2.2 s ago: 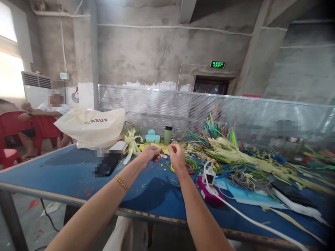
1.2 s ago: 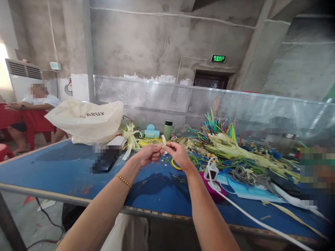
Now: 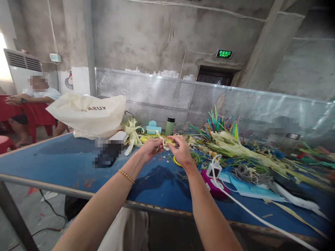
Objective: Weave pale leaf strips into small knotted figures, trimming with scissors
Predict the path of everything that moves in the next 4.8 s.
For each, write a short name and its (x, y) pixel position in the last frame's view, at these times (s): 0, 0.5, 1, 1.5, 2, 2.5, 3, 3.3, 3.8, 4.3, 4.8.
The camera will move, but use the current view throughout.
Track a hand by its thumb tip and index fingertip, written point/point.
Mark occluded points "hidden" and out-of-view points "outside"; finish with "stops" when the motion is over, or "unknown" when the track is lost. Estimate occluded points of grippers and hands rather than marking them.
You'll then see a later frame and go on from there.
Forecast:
small knotted pale leaf figure: (163, 142) (164, 142) (167, 145) (166, 148) (167, 148) (166, 146) (165, 140) (164, 140) (163, 139) (165, 139) (166, 142)
left hand: (166, 141)/(163, 144) (167, 141)/(166, 143) (171, 146)/(169, 150) (172, 149)/(169, 151) (173, 151)/(169, 153) (170, 147)/(169, 148) (168, 142)/(168, 143) (169, 143)/(168, 143) (167, 141)/(165, 143) (168, 142)/(168, 144) (170, 145)/(168, 148)
right hand: (169, 143)/(168, 139) (169, 142)/(164, 141) (169, 140)/(170, 146) (168, 143)/(170, 149) (169, 143)/(171, 149) (172, 139)/(171, 146) (166, 144)/(167, 151) (166, 145)/(166, 150) (163, 145)/(165, 151) (169, 138)/(170, 144) (170, 141)/(170, 146)

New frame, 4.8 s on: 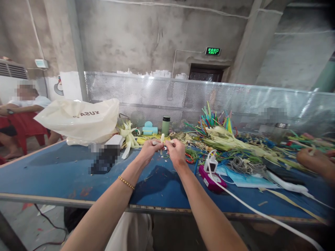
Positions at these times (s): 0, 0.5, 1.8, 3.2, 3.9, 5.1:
left hand: (166, 144)/(164, 148) (167, 149)/(165, 151) (159, 141)/(158, 142) (166, 151)/(167, 148) (166, 145)/(167, 149) (167, 147)/(164, 151)
right hand: (166, 140)/(167, 145) (165, 141)/(167, 146) (163, 144)/(160, 142) (167, 141)/(168, 145) stops

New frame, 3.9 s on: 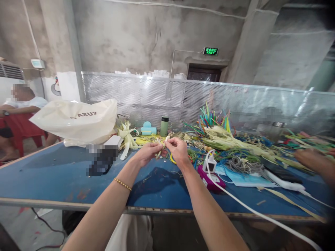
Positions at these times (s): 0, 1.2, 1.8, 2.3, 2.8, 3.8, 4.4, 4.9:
small knotted pale leaf figure: (164, 143) (162, 144) (165, 142) (174, 139) (165, 142) stops
left hand: (165, 146)/(166, 149) (166, 147)/(163, 152) (166, 148)/(165, 151) (157, 151)/(157, 154) (168, 149)/(165, 152) (168, 146)/(167, 152) (167, 145)/(166, 151) (166, 146)/(166, 148)
right hand: (165, 141)/(167, 145) (165, 142)/(166, 145) (166, 142)/(168, 146) (175, 137)/(176, 141) (166, 141)/(167, 145) stops

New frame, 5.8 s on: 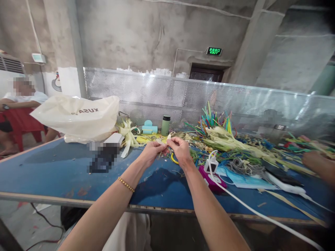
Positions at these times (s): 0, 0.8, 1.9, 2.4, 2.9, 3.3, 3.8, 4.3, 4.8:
small knotted pale leaf figure: (166, 142) (165, 142) (158, 137) (147, 128) (144, 156) (145, 159) (156, 159) stops
wide pale leaf strip: hidden hidden hidden hidden hidden (157, 139) (154, 143) (162, 131) (156, 133)
left hand: (170, 146)/(168, 150) (169, 146)/(167, 149) (161, 138)/(161, 139) (150, 130)/(149, 131) (145, 158)/(143, 158) (147, 159)/(144, 158) (147, 140)/(149, 135) (151, 136)/(149, 137) (159, 139)/(156, 143)
right hand: (167, 140)/(168, 144) (166, 142)/(167, 145) (178, 137)/(177, 138) (176, 138)/(175, 140) (165, 147)/(164, 146) (160, 141)/(160, 144) (154, 146)/(157, 148) (163, 138)/(165, 140) (160, 139)/(161, 141)

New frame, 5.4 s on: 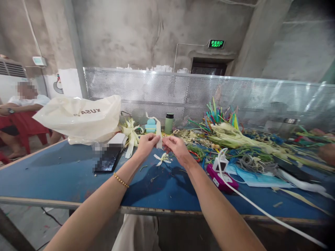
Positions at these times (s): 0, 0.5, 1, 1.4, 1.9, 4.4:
wide pale leaf strip: (159, 131) (160, 133) (164, 142) (163, 139) (166, 143) (149, 141)
left hand: (161, 137)/(157, 144) (161, 138)/(158, 145) (163, 141)/(160, 147) (162, 142)/(159, 149) (170, 150)/(164, 153) (159, 144)/(156, 146)
right hand: (162, 140)/(163, 143) (162, 143)/(163, 147) (167, 137)/(168, 141) (162, 140)/(165, 143) (169, 137)/(169, 140) (191, 137)/(191, 136)

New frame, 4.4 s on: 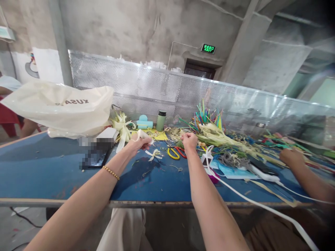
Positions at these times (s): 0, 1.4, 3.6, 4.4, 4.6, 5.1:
wide pale leaf strip: (143, 136) (143, 134) hidden (127, 126) (132, 127) (138, 129)
yellow-handled scissors: (173, 152) (173, 152) (147, 143) (158, 136) (172, 135) (174, 157)
right hand: (183, 134)/(183, 133) (183, 129)/(182, 130) (137, 139)/(143, 138) (148, 130)/(152, 130) (166, 134)/(168, 132) (171, 152)/(172, 151)

